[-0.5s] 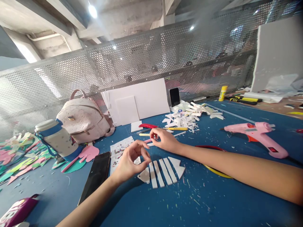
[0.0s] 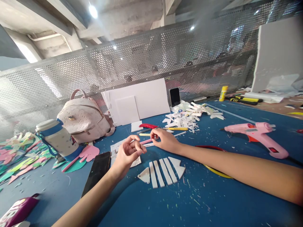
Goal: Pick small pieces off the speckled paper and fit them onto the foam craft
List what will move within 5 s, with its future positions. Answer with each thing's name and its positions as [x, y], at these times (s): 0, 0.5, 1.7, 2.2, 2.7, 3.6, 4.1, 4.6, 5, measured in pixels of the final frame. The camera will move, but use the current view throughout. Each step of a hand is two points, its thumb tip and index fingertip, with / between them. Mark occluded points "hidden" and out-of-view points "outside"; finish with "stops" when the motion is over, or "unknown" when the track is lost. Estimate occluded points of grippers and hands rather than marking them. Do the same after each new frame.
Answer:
right hand: [155, 140]/[153, 139] [152, 141]/[148, 139] [149, 148]/[147, 148] [149, 147]/[148, 148] [150, 144]/[150, 146] [151, 145]/[152, 148] [151, 146]/[150, 147] [150, 147]/[149, 148] [150, 148]/[148, 148]

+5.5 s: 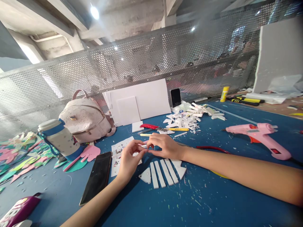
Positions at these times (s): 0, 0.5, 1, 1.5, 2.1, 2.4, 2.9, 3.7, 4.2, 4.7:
left hand: [146, 149]/[144, 145] [145, 149]/[144, 144] [163, 177]/[174, 176] [162, 172]/[169, 172] [141, 146]/[140, 142] [142, 147]/[143, 142] [124, 145]/[123, 146] [121, 145]/[122, 147] stops
right hand: [149, 151]/[148, 149] [150, 148]/[149, 148] [152, 143]/[151, 144] [153, 140]/[152, 141] [150, 146]/[146, 146] [149, 146]/[148, 147] [151, 142]/[150, 144] stops

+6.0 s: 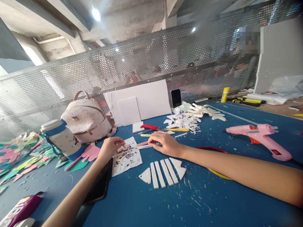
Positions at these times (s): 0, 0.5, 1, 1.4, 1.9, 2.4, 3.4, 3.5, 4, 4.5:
tiny gem sticker: hidden [132, 144] [141, 148] [145, 151] stops
left hand: [124, 143]/[124, 145] [132, 144]/[132, 146] [140, 148]/[141, 149] [145, 151]/[144, 152] stops
right hand: [151, 144]/[151, 146] [150, 144]/[150, 145] [152, 148]/[151, 149] [152, 148]/[151, 150] [152, 149]/[152, 150] [152, 149]/[151, 150] [152, 150]/[151, 151] [152, 150]/[151, 151] [151, 151]/[151, 152] [151, 153]/[149, 153]

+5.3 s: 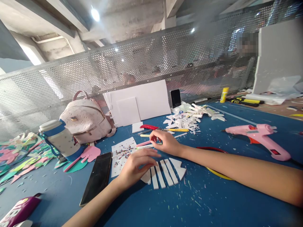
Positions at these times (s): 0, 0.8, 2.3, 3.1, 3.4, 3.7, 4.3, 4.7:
left hand: [154, 163]/[160, 167] [147, 154]/[153, 157] [125, 142]/[125, 142] [127, 149]/[128, 150] [127, 148]/[128, 150] [128, 148]/[128, 150] [126, 146]/[126, 147] [127, 146]/[124, 147]

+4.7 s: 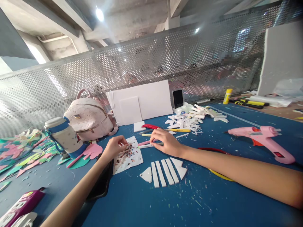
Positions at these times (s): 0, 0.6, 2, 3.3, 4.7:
tiny gem sticker: [128, 145] [143, 150] [144, 151] stops
left hand: [129, 144]/[126, 146] [142, 150]/[142, 145] [142, 151]/[144, 145] [144, 149]/[144, 143] [145, 151]/[144, 144]
right hand: [152, 142]/[152, 144] [152, 146]/[152, 147] [152, 149]/[152, 150] stops

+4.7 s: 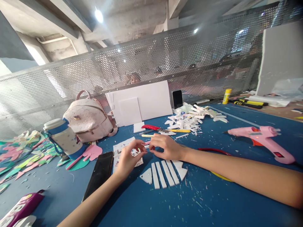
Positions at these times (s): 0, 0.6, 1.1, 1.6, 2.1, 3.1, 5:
left hand: [146, 152]/[144, 145] [148, 152]/[148, 150] [145, 151]/[146, 146] [145, 153]/[147, 146] [145, 153]/[148, 146] [138, 148]/[140, 148] [135, 144]/[136, 140]

